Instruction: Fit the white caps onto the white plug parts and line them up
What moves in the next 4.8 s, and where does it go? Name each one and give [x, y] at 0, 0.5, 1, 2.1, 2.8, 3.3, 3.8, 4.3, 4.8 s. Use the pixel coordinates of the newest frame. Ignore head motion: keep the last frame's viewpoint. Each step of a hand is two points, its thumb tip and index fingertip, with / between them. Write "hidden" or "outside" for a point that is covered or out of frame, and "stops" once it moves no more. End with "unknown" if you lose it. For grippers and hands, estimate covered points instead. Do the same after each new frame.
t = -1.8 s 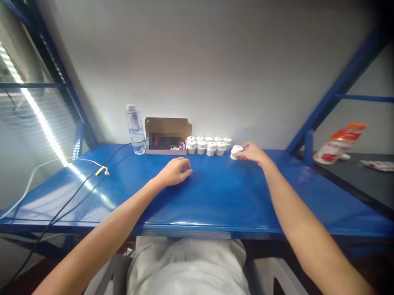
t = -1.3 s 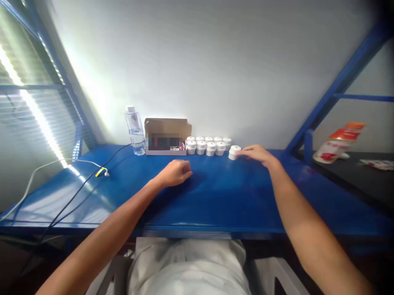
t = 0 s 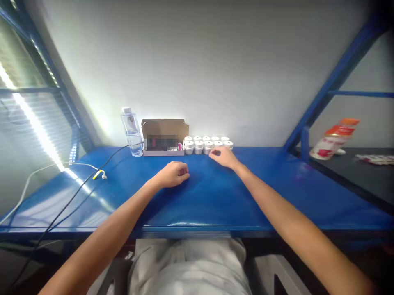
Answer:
white plug body: [228, 147] [228, 147] [228, 147] [229, 149] [196, 167] [193, 165] [182, 159] [177, 153] [166, 160]
white plug cap: [228, 143] [228, 143] [228, 143] [229, 145] [198, 165] [196, 162] [190, 161] [217, 141] [234, 147]
left hand: [190, 176]/[188, 177] [189, 173]/[187, 172] [189, 178]/[190, 162] [185, 168]/[184, 166] [195, 174]/[195, 167] [193, 171]/[192, 164] [183, 156]/[179, 158] [177, 156]/[178, 152] [171, 167]/[169, 159]
right hand: [211, 155]/[210, 154] [213, 155]/[214, 155] [201, 169]/[198, 160] [225, 150]/[226, 144] [192, 155]/[195, 169] [193, 151]/[193, 163] [188, 169]/[189, 159] [214, 147]/[217, 137] [232, 150]/[238, 145]

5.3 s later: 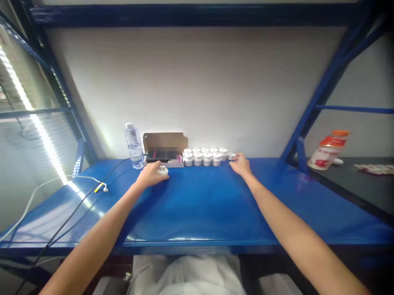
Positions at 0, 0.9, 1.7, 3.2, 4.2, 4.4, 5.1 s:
white plug body: [163, 171] [158, 172] [144, 167] stops
white plug body: [223, 156] [228, 161] [220, 168] [167, 166] [171, 175] [164, 170] [155, 167]
white plug cap: [223, 151] [228, 157] [221, 163] [224, 152] [232, 159] stops
white plug body: [216, 161] [216, 161] [216, 161] [216, 161] [216, 161] [216, 162] [208, 171]
white plug cap: [217, 156] [217, 156] [217, 156] [217, 156] [217, 156] [216, 158] [208, 166]
left hand: [168, 176]/[162, 169] [162, 177]/[159, 169] [149, 171]/[141, 163] [169, 162]/[171, 165] [174, 179]/[168, 172] [168, 174]/[163, 166] [158, 168]/[151, 164]
right hand: [232, 163]/[235, 155] [223, 164]/[228, 156] [216, 167]/[220, 162] [221, 156]/[224, 149] [223, 161]/[225, 148] [214, 165]/[212, 155] [203, 170]/[204, 164]

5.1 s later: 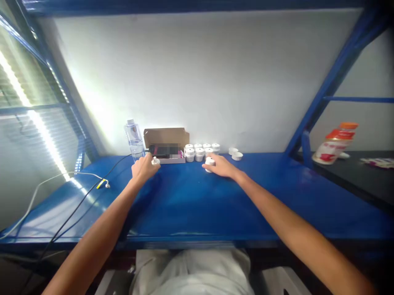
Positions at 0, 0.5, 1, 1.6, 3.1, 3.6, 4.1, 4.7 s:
white plug body: [209, 166] [186, 172] [174, 160] [172, 161] [173, 171] [165, 164] stops
white plug cap: [210, 161] [191, 170] [203, 154] [224, 155] hidden [224, 151] stops
white plug body: hidden [216, 151] [216, 151] [216, 151] [217, 154] [212, 174] [192, 178] [185, 172]
white plug cap: [215, 146] [215, 146] [215, 146] [215, 146] [217, 149] [213, 167] [196, 176] [192, 170]
left hand: [159, 164]/[152, 160] [194, 180]/[192, 167] [171, 153]/[171, 163] [171, 154]/[170, 162] [177, 174]/[173, 167] [168, 168]/[164, 158] [201, 185]/[197, 172] [185, 161]/[186, 172]
right hand: [204, 165]/[206, 160] [191, 160]/[188, 172] [200, 161]/[198, 152] [222, 157]/[228, 155] [217, 154]/[216, 151] [207, 170]/[210, 169] [193, 165]/[192, 176] [198, 174]/[188, 171]

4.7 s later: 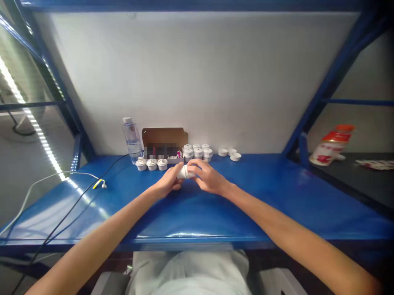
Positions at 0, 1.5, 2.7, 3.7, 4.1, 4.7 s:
white plug body: [183, 173] [180, 173] [173, 161] stops
white plug cap: [190, 171] hidden [227, 156] stops
white plug body: [207, 157] [207, 157] [196, 174] [178, 165] [181, 171] [182, 172]
white plug cap: [208, 151] [208, 151] [200, 168] [214, 162] [213, 160] [215, 152]
left hand: [183, 162]/[183, 173] [183, 179]/[180, 170] [189, 179]/[187, 167] [177, 164]/[178, 165] [180, 173]/[181, 169] [186, 177]/[183, 171]
right hand: [196, 175]/[186, 172] [216, 165]/[217, 160] [197, 170]/[199, 167] [212, 165]/[215, 160] [211, 163]/[216, 165] [207, 167]/[210, 158]

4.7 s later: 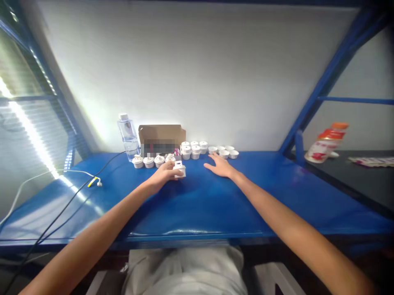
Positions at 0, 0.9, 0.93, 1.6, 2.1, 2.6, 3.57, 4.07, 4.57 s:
white plug body: [179, 170] [181, 161] [181, 161] hidden hidden hidden [180, 162] stops
white plug body: [204, 150] [206, 163] [207, 166] [186, 161] [180, 162] [182, 168] [132, 170] stops
white plug cap: [204, 144] [206, 157] [207, 158] [192, 161] [213, 156] stops
white plug body: [196, 155] [196, 155] [196, 155] [196, 155] [196, 155] [196, 155] [192, 169] [182, 167] [168, 156]
white plug cap: [196, 148] [196, 148] [196, 148] [196, 148] [196, 148] [196, 148] [196, 162] [188, 167] [203, 157]
left hand: [183, 174]/[181, 169] [183, 165]/[186, 154] [184, 165]/[187, 155] [186, 156]/[182, 162] [180, 159]/[179, 160] [184, 172]/[181, 165] [141, 162]/[132, 159] [191, 173]/[186, 163] [167, 151]/[171, 155]
right hand: [205, 165]/[208, 156] [204, 157]/[206, 155] [203, 159]/[206, 156] [191, 162]/[190, 158] [212, 159]/[214, 155] [204, 164]/[205, 156] [190, 157]/[194, 165] [183, 157]/[178, 168] [201, 159]/[202, 154]

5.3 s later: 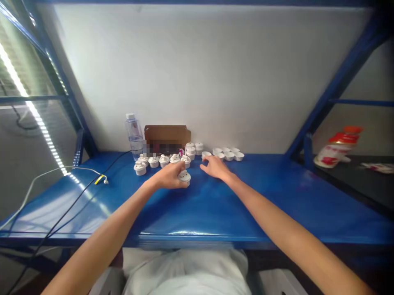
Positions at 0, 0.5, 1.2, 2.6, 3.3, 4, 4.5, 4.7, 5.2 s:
white plug body: [184, 177] hidden hidden [149, 168] stops
white plug body: [199, 152] [199, 152] [200, 171] [176, 164] [171, 169] [160, 169] [161, 169] [161, 169] hidden
white plug cap: [199, 145] [199, 145] [201, 163] [209, 159] [210, 157] [210, 156] [210, 156] [210, 156] hidden
white plug body: [191, 156] [191, 156] [191, 156] [191, 156] [191, 156] [192, 158] [192, 171] [194, 173] [172, 155]
white plug cap: [191, 150] [191, 150] [191, 150] [191, 150] [191, 150] [192, 154] [198, 171] [199, 173] [202, 161]
right hand: [202, 165]/[203, 163] [201, 161]/[201, 151] [200, 166]/[203, 165] [208, 163]/[211, 158] [208, 164]/[208, 161] [194, 158]/[192, 151] [194, 160]/[193, 172] [190, 161]/[189, 171] [200, 165]/[203, 160]

